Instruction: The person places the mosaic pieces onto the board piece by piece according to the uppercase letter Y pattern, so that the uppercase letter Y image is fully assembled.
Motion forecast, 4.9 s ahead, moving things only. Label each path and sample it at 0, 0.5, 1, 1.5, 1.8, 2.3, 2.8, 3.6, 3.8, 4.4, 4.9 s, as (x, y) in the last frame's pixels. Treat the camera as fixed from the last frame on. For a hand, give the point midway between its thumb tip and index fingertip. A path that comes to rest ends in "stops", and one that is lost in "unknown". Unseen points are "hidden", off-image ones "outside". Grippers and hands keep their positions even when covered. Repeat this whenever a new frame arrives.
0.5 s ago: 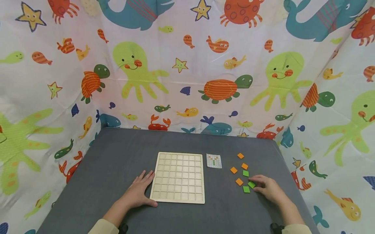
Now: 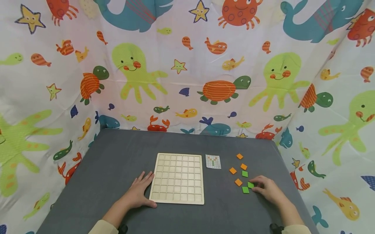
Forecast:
green square mosaic tile: (251, 185) (248, 181) (239, 175) (229, 175) (224, 174) (215, 175) (205, 175) (189, 177) (185, 178) (179, 183) (178, 189)
right hand: (250, 184) (248, 180) (240, 175) (230, 176) (224, 175) (216, 175) (207, 175) (190, 177) (187, 178) (181, 183) (180, 188)

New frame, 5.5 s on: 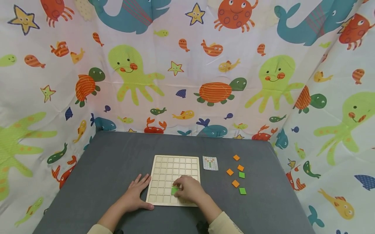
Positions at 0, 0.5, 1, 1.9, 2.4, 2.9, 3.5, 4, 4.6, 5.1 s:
right hand: (175, 189) (185, 180) (197, 175) (226, 170) (237, 170) (243, 172) stops

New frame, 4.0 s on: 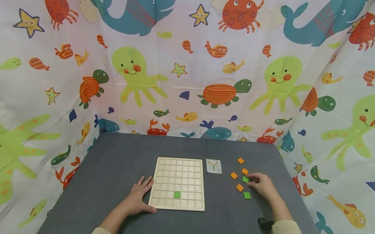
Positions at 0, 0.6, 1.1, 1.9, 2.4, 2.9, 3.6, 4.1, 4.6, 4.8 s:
green square mosaic tile: (246, 179) (247, 179) (246, 177) (232, 174) (222, 175) (212, 176) (199, 176) (189, 177) (182, 181) (181, 184)
right hand: (247, 180) (247, 180) (247, 177) (233, 174) (223, 176) (213, 176) (201, 176) (191, 177) (184, 181) (183, 183)

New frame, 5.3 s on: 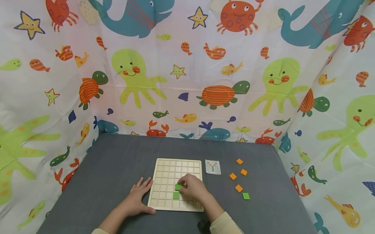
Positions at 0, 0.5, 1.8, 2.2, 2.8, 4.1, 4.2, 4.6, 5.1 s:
right hand: (181, 186) (179, 186) (192, 177) (202, 176) (214, 176) (247, 189) (247, 190) (246, 194) (245, 195)

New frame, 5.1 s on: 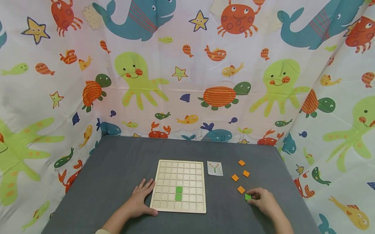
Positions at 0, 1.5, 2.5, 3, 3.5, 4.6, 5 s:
green square mosaic tile: (248, 197) (220, 186) (197, 184) (187, 181) (181, 181) stops
right hand: (247, 197) (219, 186) (198, 183) (187, 181) (181, 181) (180, 180) (182, 176)

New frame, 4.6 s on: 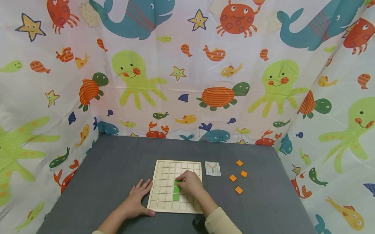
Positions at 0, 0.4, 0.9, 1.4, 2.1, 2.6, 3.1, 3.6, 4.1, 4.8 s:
orange square mosaic tile: (238, 190) (238, 190) (238, 190) (238, 190) (238, 190) (238, 191) (238, 191) (234, 186) (224, 181) (212, 178)
right hand: (178, 181) (180, 176) (193, 170) (213, 168) (233, 180) (237, 190) (240, 191) (235, 186) (225, 181) (213, 178)

